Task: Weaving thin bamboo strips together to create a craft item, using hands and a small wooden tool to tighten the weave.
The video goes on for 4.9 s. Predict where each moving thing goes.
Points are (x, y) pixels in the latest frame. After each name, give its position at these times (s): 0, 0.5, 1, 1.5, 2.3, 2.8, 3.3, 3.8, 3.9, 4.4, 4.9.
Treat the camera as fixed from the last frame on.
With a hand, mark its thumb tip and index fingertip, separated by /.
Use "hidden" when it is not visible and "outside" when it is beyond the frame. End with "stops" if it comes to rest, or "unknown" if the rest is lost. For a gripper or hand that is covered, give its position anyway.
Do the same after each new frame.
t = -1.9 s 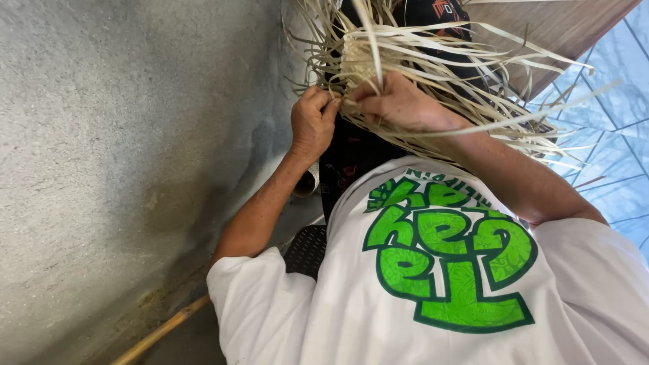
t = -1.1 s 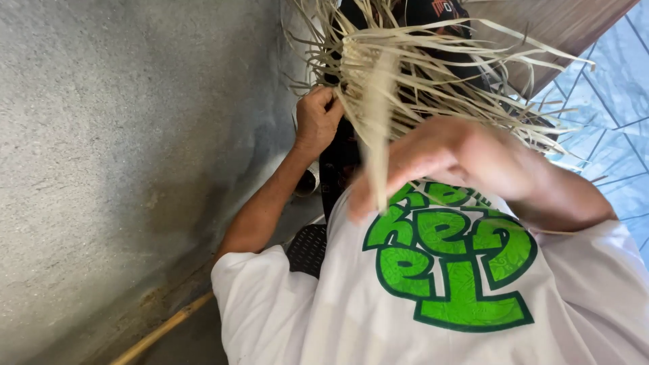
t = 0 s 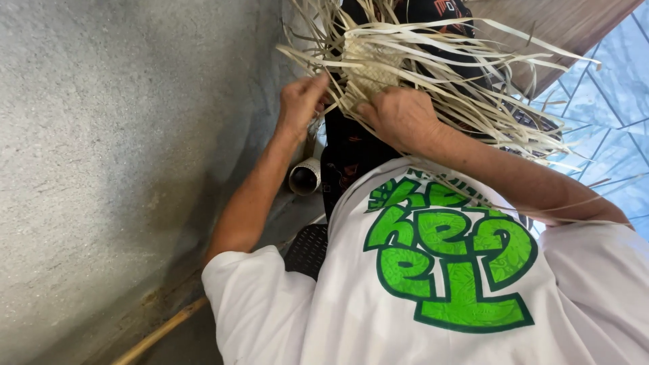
left hand: (326, 73)/(326, 90) (340, 98)/(336, 99) (337, 99)/(329, 101) (335, 101)/(327, 103) (343, 105)/(341, 102) (344, 108)/(340, 107) (312, 58)/(317, 62) (334, 98)/(331, 103) (335, 99)/(337, 104) (347, 103)/(346, 114) (358, 103)/(350, 108)
right hand: (357, 112)/(384, 115) (344, 107)/(359, 103) (349, 111)/(360, 112) (335, 141)/(323, 117) (346, 133)/(352, 103) (367, 147)/(378, 115) (393, 124)/(395, 125) (363, 122)/(365, 94) (364, 120)/(362, 103) (358, 121)/(362, 114) (363, 115)/(362, 108)

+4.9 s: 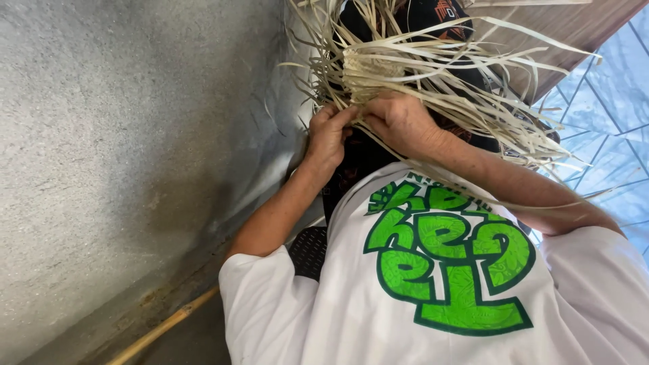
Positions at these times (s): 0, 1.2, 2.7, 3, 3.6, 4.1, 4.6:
left hand: (359, 105)/(351, 110) (344, 95)/(338, 98) (338, 109)/(341, 109) (336, 96)/(334, 92) (342, 99)/(338, 115) (345, 101)/(348, 102) (348, 98)/(343, 105)
right hand: (364, 117)/(363, 110) (313, 179)/(293, 164) (337, 95)/(342, 98) (333, 86)/(329, 91) (339, 109)/(353, 112) (360, 116)/(362, 111) (351, 98)/(342, 93)

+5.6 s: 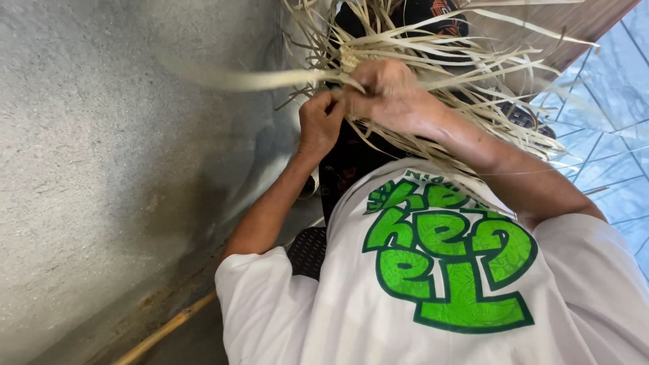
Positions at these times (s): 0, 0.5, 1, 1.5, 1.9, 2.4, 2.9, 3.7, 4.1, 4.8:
left hand: (342, 100)/(335, 116) (352, 99)/(349, 102) (346, 98)/(346, 99) (348, 95)/(335, 113) (350, 103)/(351, 102) (350, 95)/(347, 90) (257, 34)/(258, 42) (353, 89)/(348, 98) (349, 87)/(344, 82) (346, 85)/(340, 84)
right hand: (348, 100)/(349, 106) (362, 104)/(367, 98) (365, 119)/(363, 118) (364, 88)/(370, 71) (465, 119)/(382, 146) (375, 131)/(388, 128) (381, 127)/(386, 130) (364, 107)/(367, 104) (344, 95)/(349, 90) (343, 88)/(341, 87)

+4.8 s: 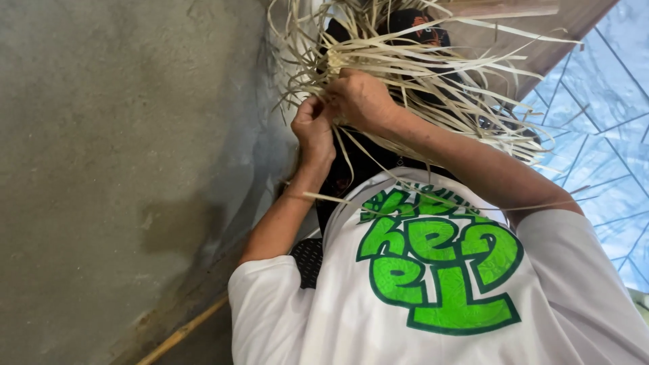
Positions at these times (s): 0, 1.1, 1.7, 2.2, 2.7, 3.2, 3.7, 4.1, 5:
left hand: (335, 98)/(329, 98) (351, 142)/(338, 159) (333, 113)/(312, 122) (323, 112)/(317, 114) (324, 117)/(327, 116) (323, 118)/(330, 115) (325, 116)/(333, 115) (326, 110)/(331, 107) (334, 112)/(333, 109)
right hand: (332, 101)/(330, 100) (334, 87)/(322, 74) (353, 124)/(353, 118) (351, 124)/(350, 119) (321, 104)/(323, 108) (317, 105)/(319, 109) (321, 84)/(327, 101) (321, 104)/(332, 113) (344, 121)/(345, 124)

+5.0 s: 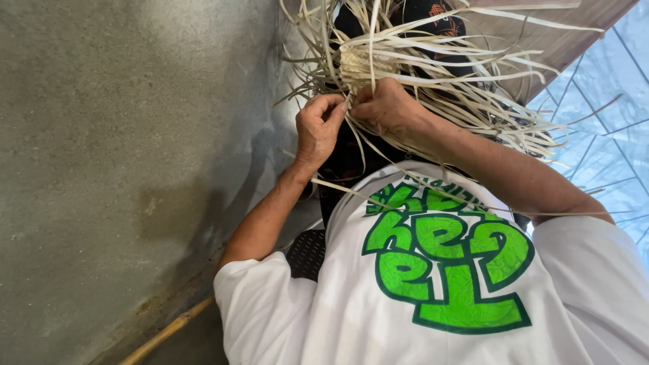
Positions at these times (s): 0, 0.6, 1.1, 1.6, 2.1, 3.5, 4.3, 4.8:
left hand: (344, 103)/(343, 100) (344, 103)/(345, 102) (343, 101)/(340, 108) (344, 99)/(346, 103) (348, 102)/(346, 105) (348, 96)/(336, 107) (260, 46)/(268, 61) (346, 90)/(337, 97)
right hand: (354, 112)/(355, 115) (354, 102)/(347, 102) (338, 90)/(354, 98) (350, 116)/(346, 116) (364, 115)/(373, 116) (386, 117)/(332, 184) (382, 136)/(391, 145) (367, 131)/(377, 138)

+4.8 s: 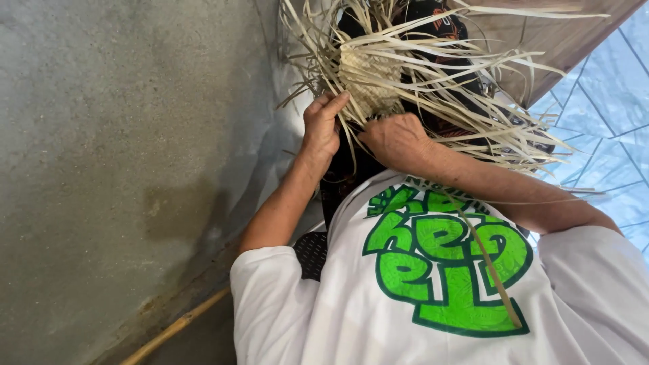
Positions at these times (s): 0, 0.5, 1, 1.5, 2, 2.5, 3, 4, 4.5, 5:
partly woven bamboo strip craft: (369, 80) (369, 72) (368, 68) (365, 68) (365, 73) (368, 78) stops
left hand: (347, 93)/(338, 99) (347, 90)/(338, 91) (345, 90)/(337, 86) (340, 86)/(343, 91) (339, 108)/(334, 122) (344, 95)/(333, 98) (338, 103)/(340, 107) (338, 97)/(344, 108) (345, 101)/(346, 98) (340, 99)/(344, 101)
right hand: (367, 134)/(377, 140) (348, 97)/(340, 84) (349, 92)/(340, 79) (349, 95)/(350, 95) (356, 70)/(334, 43) (368, 123)/(381, 117) (337, 89)/(340, 95) (336, 110)/(337, 115) (357, 127)/(366, 128) (361, 100)/(348, 96)

